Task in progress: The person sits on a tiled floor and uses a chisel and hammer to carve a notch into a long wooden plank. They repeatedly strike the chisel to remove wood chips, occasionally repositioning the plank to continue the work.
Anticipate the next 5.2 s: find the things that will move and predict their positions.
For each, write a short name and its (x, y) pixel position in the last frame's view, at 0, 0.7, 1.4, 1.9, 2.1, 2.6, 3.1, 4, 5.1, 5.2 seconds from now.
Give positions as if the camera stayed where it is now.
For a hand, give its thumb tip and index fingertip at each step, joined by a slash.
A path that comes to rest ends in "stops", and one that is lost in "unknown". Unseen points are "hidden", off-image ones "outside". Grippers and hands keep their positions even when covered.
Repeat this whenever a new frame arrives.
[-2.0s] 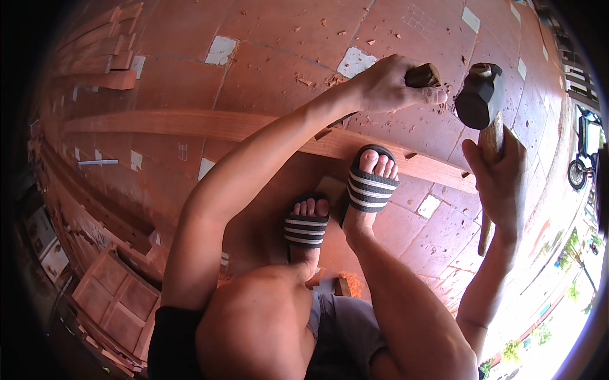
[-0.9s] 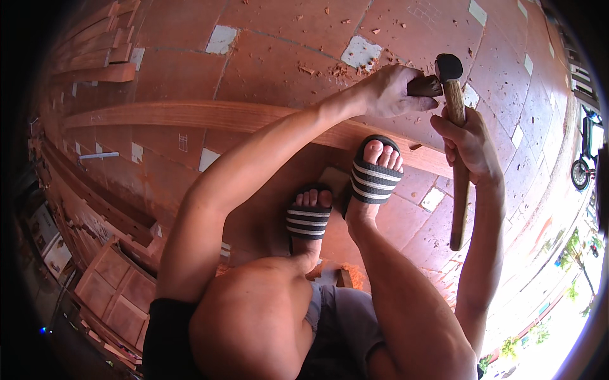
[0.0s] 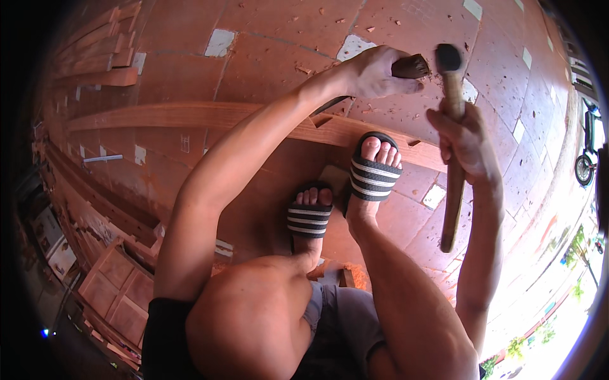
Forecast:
steel hammer with wooden handle: (453, 103) (445, 159) (398, 129) (334, 121) (325, 125) (388, 189) (433, 176) (448, 188) (426, 186) (431, 184)
chisel with wooden handle: (381, 78) (359, 115) (300, 104) (288, 104) (285, 104) (277, 105) (254, 106) (275, 56) (285, 95) (299, 95)
long notched wooden plank: (252, 115) (252, 115) (252, 115) (252, 115) (252, 115) (233, 120) (215, 117) (216, 126) stops
left hand: (428, 91)/(415, 79) (390, 148)/(362, 123) (341, 124)/(337, 109) (326, 142)/(332, 100) (320, 148)/(327, 103) (340, 128)/(344, 106) (302, 129)/(302, 108) (328, 69)/(300, 71) (324, 94)/(301, 107) (338, 101)/(314, 109)
right hand: (430, 114)/(443, 123) (412, 185)/(434, 176) (390, 179)/(412, 131) (375, 159)/(376, 128) (375, 161)/(371, 127) (379, 214)/(387, 188) (405, 200)/(422, 189) (414, 199)/(427, 187) (377, 193)/(391, 182) (386, 194)/(400, 183)

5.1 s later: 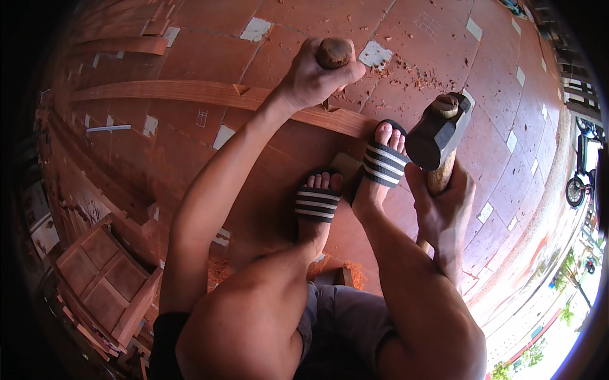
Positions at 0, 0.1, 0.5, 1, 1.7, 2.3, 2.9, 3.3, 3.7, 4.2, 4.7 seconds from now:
steel hammer with wooden handle: (441, 154) (445, 149) (437, 81) (361, 81) (389, 62) (400, 67) (371, 70) (359, 87) (423, 68) (449, 72) (400, 81)
chisel with wooden handle: (330, 65) (341, 67) (342, 86) hidden hidden hidden hidden hidden hidden (380, 71) (373, 79)
left hand: (363, 68)/(341, 77) (373, 75)/(351, 81) (374, 99)/(360, 95) (355, 101)/(351, 78) (361, 86)/(358, 67) (370, 93)/(366, 78) (350, 107)/(354, 75) (351, 111)/(354, 74) (406, 93)/(404, 67) (408, 89)/(404, 72) (394, 107)/(386, 75)
right hand: (399, 159)/(409, 153) (408, 158)/(418, 152) (418, 115)/(432, 92) (394, 106)/(395, 87) (409, 97)/(422, 85) (415, 105)/(428, 85) (401, 109)/(400, 91) (396, 117)/(391, 100) (421, 98)/(432, 78) (438, 100)/(448, 82) (417, 107)/(419, 84)

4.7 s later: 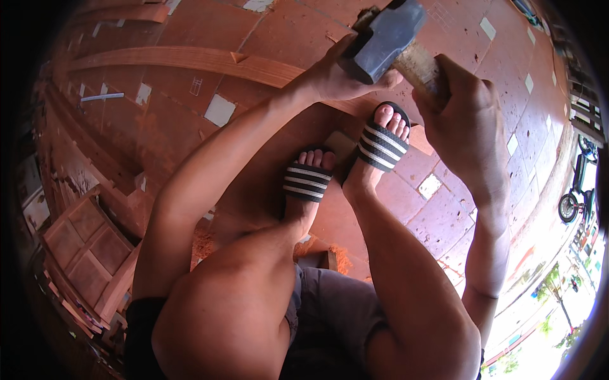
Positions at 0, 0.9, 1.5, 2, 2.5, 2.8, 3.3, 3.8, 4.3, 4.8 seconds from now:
steel hammer with wooden handle: (407, 57) (433, 50) (424, 62) (411, 50) (430, 56) (439, 51) (441, 48) (395, 61) (438, 65) (421, 56)
chisel with wooden handle: (378, 55) (363, 69) (351, 58) (350, 67) (363, 62) (372, 59) (361, 74) (362, 46) (363, 17) (341, 35)
left hand: (398, 85)/(392, 52) (391, 91)/(385, 76) (384, 82)/(379, 67) (383, 88)/(382, 63) (404, 80)/(397, 66) (402, 81)/(394, 69) (386, 97)/(379, 83) (376, 94)/(377, 64) (397, 19)/(393, 20) (375, 46)/(369, 42)
right hand: (423, 87)/(427, 63) (426, 84)/(432, 70) (431, 93)/(440, 77) (418, 86)/(424, 70) (433, 88)/(443, 68) (441, 87)/(450, 64) (438, 76)/(451, 55) (410, 97)/(416, 83) (430, 98)/(443, 75) (418, 92)/(432, 65)

